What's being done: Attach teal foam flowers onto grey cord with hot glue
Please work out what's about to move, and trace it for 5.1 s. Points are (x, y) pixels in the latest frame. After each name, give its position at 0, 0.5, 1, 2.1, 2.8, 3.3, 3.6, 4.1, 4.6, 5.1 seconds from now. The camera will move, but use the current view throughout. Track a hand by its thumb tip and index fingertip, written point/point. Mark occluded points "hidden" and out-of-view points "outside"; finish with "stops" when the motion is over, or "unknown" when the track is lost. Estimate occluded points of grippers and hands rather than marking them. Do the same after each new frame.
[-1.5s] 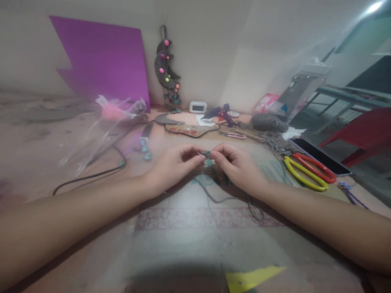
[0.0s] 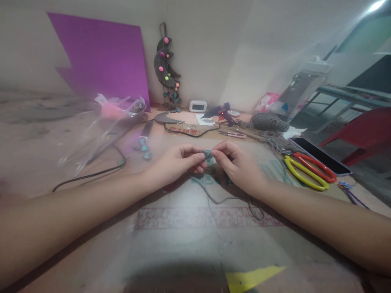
right hand: (211, 153)/(213, 159) (211, 157)/(212, 152) (212, 157)/(212, 150) (210, 155)/(212, 162) (209, 157)/(210, 160) (211, 157)/(213, 163) (212, 156)/(212, 160) (210, 155)/(213, 162) (210, 155)/(215, 159) (208, 155)/(212, 158)

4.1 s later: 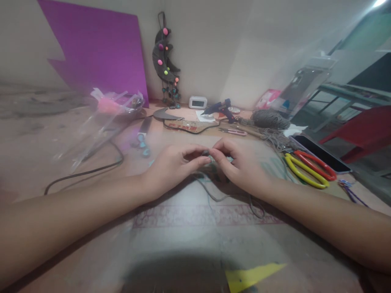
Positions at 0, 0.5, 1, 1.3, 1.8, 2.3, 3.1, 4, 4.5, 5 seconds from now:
left hand: (209, 160)/(213, 157) (206, 154)/(209, 157) (206, 153)/(207, 160) (206, 153)/(212, 150) (206, 152)/(204, 159) (206, 152)/(205, 157) (207, 156)/(205, 162) (207, 153)/(203, 160) (202, 142)/(199, 151) (187, 129)/(186, 141)
right hand: (210, 152)/(213, 159) (211, 153)/(215, 156) (209, 152)/(212, 155) (210, 150)/(208, 155) (211, 154)/(209, 156) (207, 155)/(206, 150) (208, 152)/(212, 155) (207, 153)/(210, 159) (207, 157)/(207, 162) (210, 149)/(211, 155)

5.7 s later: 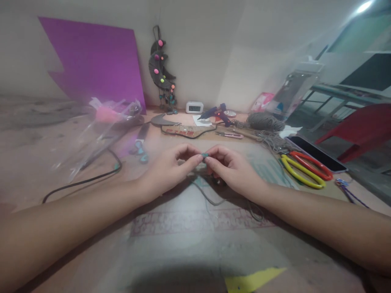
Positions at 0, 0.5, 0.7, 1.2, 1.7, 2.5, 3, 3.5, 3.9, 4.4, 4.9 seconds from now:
teal foam flower: (204, 155) (202, 163) (202, 156) (203, 154) (204, 152) (202, 157) (202, 154) (198, 148) stops
blue hot glue gun: (216, 112) (216, 112) (216, 112) (216, 112) (216, 112) (214, 113) (241, 104) (248, 163) (244, 164) stops
left hand: (203, 158)/(202, 160) (201, 159)/(198, 165) (199, 151)/(201, 161) (200, 156)/(198, 159) (199, 154)/(197, 156) (198, 156)/(196, 160) (198, 154)/(197, 155) (192, 150)/(191, 151) (191, 151)/(191, 151) (192, 152)/(193, 152) (193, 153)/(193, 154)
right hand: (204, 160)/(205, 163) (204, 163)/(203, 169) (206, 158)/(206, 165) (206, 157)/(205, 151) (234, 125)/(233, 114) (214, 121)/(218, 118) (232, 116)/(229, 118) (232, 171)/(234, 164) (231, 168)/(231, 163) (228, 171)/(229, 164) (228, 172)/(234, 168)

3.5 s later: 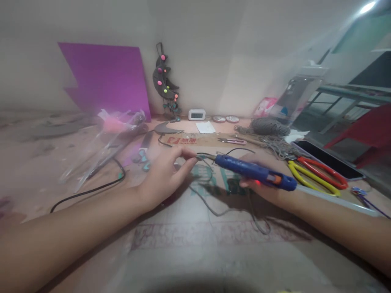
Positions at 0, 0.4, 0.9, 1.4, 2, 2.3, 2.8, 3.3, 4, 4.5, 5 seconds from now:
blue hot glue gun: (252, 172) (248, 173) (246, 175) (247, 176) (247, 176) (247, 176) (248, 176) (246, 174) (264, 130) (218, 115) (215, 120)
right hand: (235, 180)/(237, 172) (234, 177)/(234, 171) (232, 180)/(232, 173) (231, 181)/(237, 177) (231, 180)/(240, 178) (231, 180)/(240, 179) (231, 178)/(243, 179) (232, 177)/(241, 177) (247, 136)/(241, 141) (217, 120)/(220, 121) (225, 122)/(224, 127)

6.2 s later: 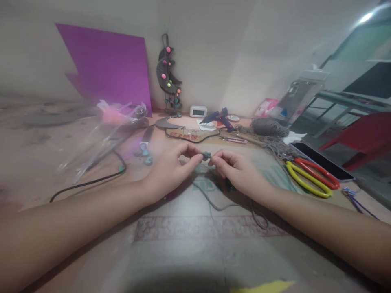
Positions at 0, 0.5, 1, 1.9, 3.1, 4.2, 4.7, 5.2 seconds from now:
left hand: (202, 156)/(200, 158) (206, 161)/(204, 161) (205, 161)/(204, 165) (205, 162)/(200, 167) (204, 164)/(205, 162) (204, 161)/(204, 161) (204, 161)/(201, 167) (206, 161)/(203, 167)
right hand: (211, 159)/(213, 169) (209, 159)/(210, 164) (208, 164)/(208, 167) (209, 163)/(207, 160) (209, 163)/(210, 165) (212, 157)/(212, 159) (214, 155)/(210, 161) (211, 156)/(214, 166)

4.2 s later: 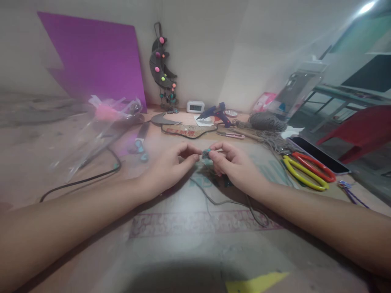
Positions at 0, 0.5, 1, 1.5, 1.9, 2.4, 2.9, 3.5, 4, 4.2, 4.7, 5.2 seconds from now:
teal foam flower: (206, 153) (205, 154) (205, 155) (204, 154) (204, 155) (203, 151) (199, 147) (200, 148) (202, 149) (202, 150) (205, 154) (204, 157)
left hand: (201, 156)/(201, 157) (200, 157)/(197, 162) (202, 157)/(200, 163) (200, 156)/(198, 161) (202, 157)/(196, 163) (200, 153)/(196, 157) (195, 149)/(194, 151) (196, 150)/(194, 153) (198, 151)/(195, 156) (198, 152)/(196, 156) (203, 157)/(201, 159) (201, 155)/(200, 159)
right hand: (208, 152)/(209, 154) (210, 150)/(207, 157) (207, 151)/(211, 162) (206, 153)/(208, 160) (207, 156)/(208, 161) (209, 152)/(207, 154) (206, 159)/(210, 153) (210, 154)/(211, 167) (206, 158)/(208, 174) (212, 148)/(207, 161) stops

